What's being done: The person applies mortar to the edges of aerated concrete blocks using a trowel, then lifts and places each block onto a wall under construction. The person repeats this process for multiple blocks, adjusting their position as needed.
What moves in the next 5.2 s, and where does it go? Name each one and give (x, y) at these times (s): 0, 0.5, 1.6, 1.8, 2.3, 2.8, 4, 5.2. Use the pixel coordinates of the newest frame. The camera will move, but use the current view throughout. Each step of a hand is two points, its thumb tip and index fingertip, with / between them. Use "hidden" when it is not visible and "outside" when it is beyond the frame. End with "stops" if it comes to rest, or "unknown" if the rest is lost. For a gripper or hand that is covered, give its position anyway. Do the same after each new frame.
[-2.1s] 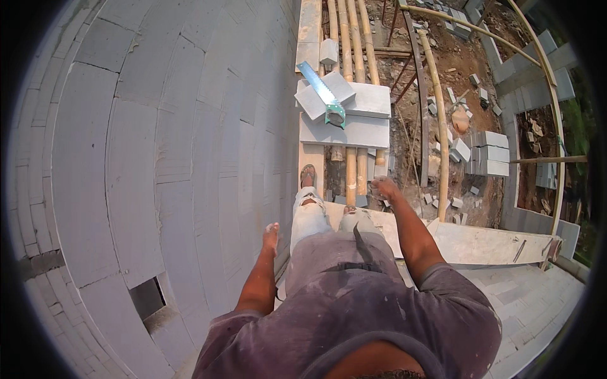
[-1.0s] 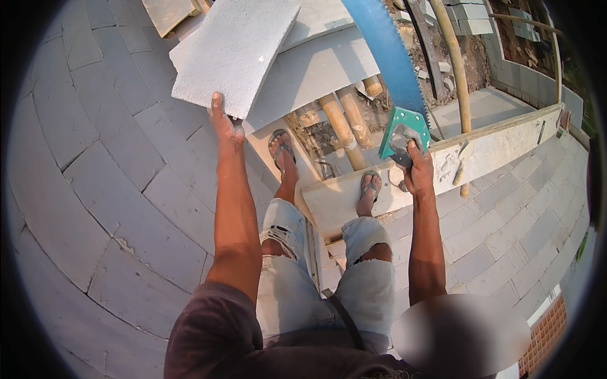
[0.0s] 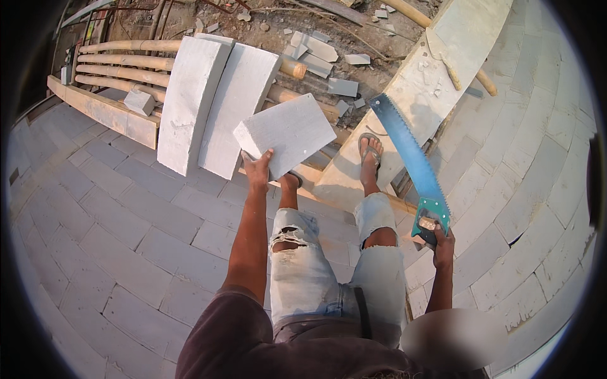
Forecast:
hand saw with blue blade and green handle: (415, 166) (376, 133) (304, 113) (308, 128) stops
short cut concrete block: (285, 135) (294, 118) (300, 118) stops
long white aerated concrete block: (192, 100) (192, 100) (192, 100) (192, 100) (192, 100) (189, 119) (236, 143) (206, 211)
left hand: (273, 150)/(252, 146) (275, 142)/(267, 153) (237, 184)/(239, 187) unknown
right hand: (438, 225)/(434, 220) (414, 188)/(409, 186) (320, 167)/(321, 165) (308, 179)/(308, 179) (319, 145)/(332, 139) (215, 46)/(234, 33) (285, 137)/(324, 111) (183, 187)/(207, 172)

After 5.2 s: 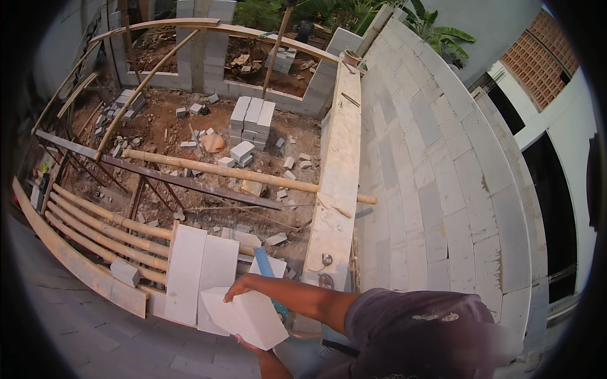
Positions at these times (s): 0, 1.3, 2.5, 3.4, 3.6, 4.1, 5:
long white aerated concrete block: (245, 316) (425, 210) (403, 91) (387, 58) (386, 48) (376, 42) (365, 36)
left hand: (237, 333)/(245, 316) (392, 204)/(395, 212) (381, 90)/(384, 97) (371, 59)/(374, 65) (371, 48)/(374, 54) (362, 45)/(364, 49) (363, 33)/(357, 38)
right hand: (228, 303)/(234, 301) (446, 203)/(433, 211) (413, 92)/(405, 95) (397, 60)/(390, 62) (394, 51)/(388, 53) (383, 42)/(378, 45) (369, 41)/(367, 46)

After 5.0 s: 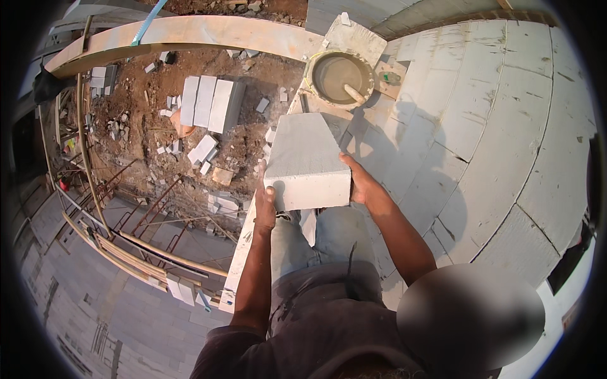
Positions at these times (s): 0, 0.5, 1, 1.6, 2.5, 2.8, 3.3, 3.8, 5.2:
long white aerated concrete block: (306, 161) (300, 148) (304, 148) (318, 164) (298, 157) (300, 154) (301, 161) (368, 245) hidden
mortar trowel with wooden handle: (351, 91) (348, 85) (361, 92) (371, 181) (356, 99) (344, 93) stops
left hand: (270, 187)/(266, 163) (267, 191)/(250, 171) (277, 178)/(269, 161) (260, 133)/(285, 127) (224, 155)/(261, 146) (227, 155)/(264, 147) (247, 138)/(276, 131) (245, 268)/(333, 171) unknown
right hand: (343, 154)/(330, 167) (351, 95)/(356, 85) (373, 122)/(380, 111) (388, 213)/(389, 195) (356, 117)/(367, 102) (328, 159)/(333, 140) (331, 150)/(330, 137) (347, 254)/(364, 220) unknown

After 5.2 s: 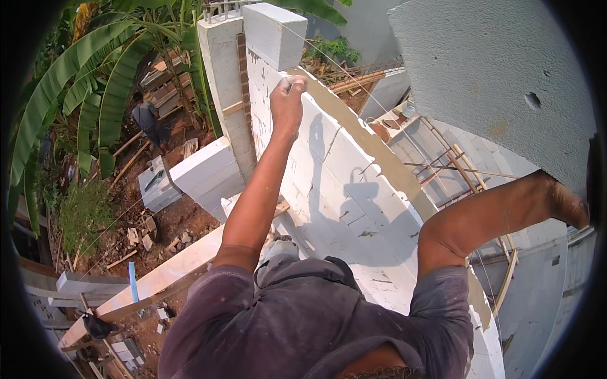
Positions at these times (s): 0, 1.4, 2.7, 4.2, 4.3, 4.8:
long white aerated concrete block: hidden (363, 50) (340, 80) (383, 111) (382, 111) (377, 112)
left hand: (307, 76)/(311, 73) (390, 118)/(378, 138) (319, 131)/(323, 145) (294, 18)/(297, 13) (294, 18)/(297, 14) (319, 24)/(325, 16)

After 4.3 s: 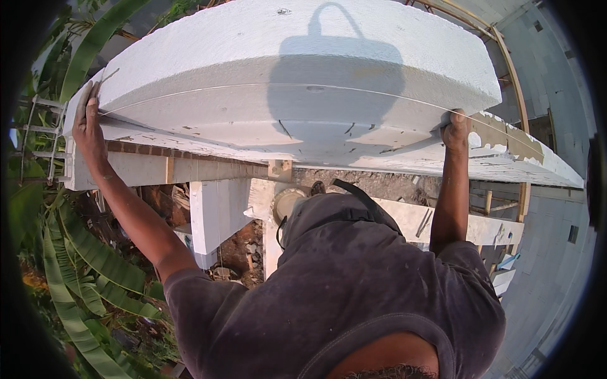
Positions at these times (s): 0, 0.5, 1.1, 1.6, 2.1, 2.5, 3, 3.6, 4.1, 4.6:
long white aerated concrete block: (302, 62) (299, 71) (310, 74) (289, 76) (282, 64) (345, 72) (336, 74) (339, 77) (347, 80) (393, 67)
left hand: (92, 97)/(90, 84) (108, 78)/(107, 49) (146, 70)/(144, 39) (125, 60)/(129, 40) (116, 62)/(114, 55) (105, 73)/(106, 63) (102, 71)/(103, 62) (102, 73)/(103, 65) (102, 74)/(103, 66) (342, 30)/outside
right hand: (451, 112)/(454, 87) (457, 117)/(450, 101) (447, 124)/(447, 115) (449, 129)/(456, 118) (442, 125)/(447, 104) (520, 108)/(496, 82) (497, 86)/(466, 58) (488, 86)/(445, 62) (497, 96)/(458, 57) (496, 101)/(462, 59)

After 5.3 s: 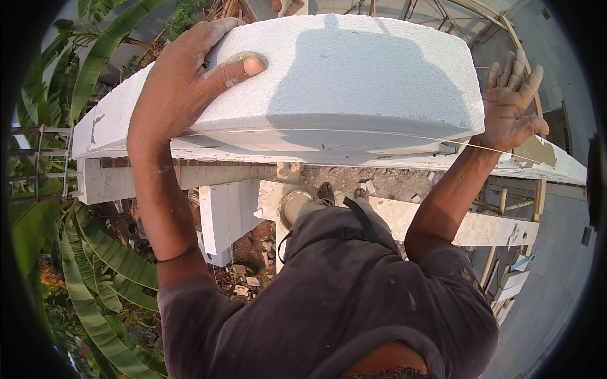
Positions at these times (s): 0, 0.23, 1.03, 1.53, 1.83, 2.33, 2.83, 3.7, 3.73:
long white aerated concrete block: (332, 85) (304, 92) (310, 87) (328, 84) (308, 87) (267, 92) (297, 93) (273, 96) (271, 94)
left hand: (268, 74)/(234, 29) (263, 75)/(231, 28) (268, 77)/(228, 33) (264, 72)/(230, 33) (161, 40)/(157, 27) (110, 89)/(108, 93) (100, 93)/(102, 102) (104, 86)/(107, 97) (105, 85)/(108, 95)
right hand: (528, 121)/(521, 55) (523, 113)/(490, 39) (503, 99)/(478, 45) (457, 89)/(446, 63) (442, 117)/(443, 102) (446, 130)/(446, 118) (416, 134)/(424, 117) (462, 103)/(460, 78) (463, 102)/(461, 77)

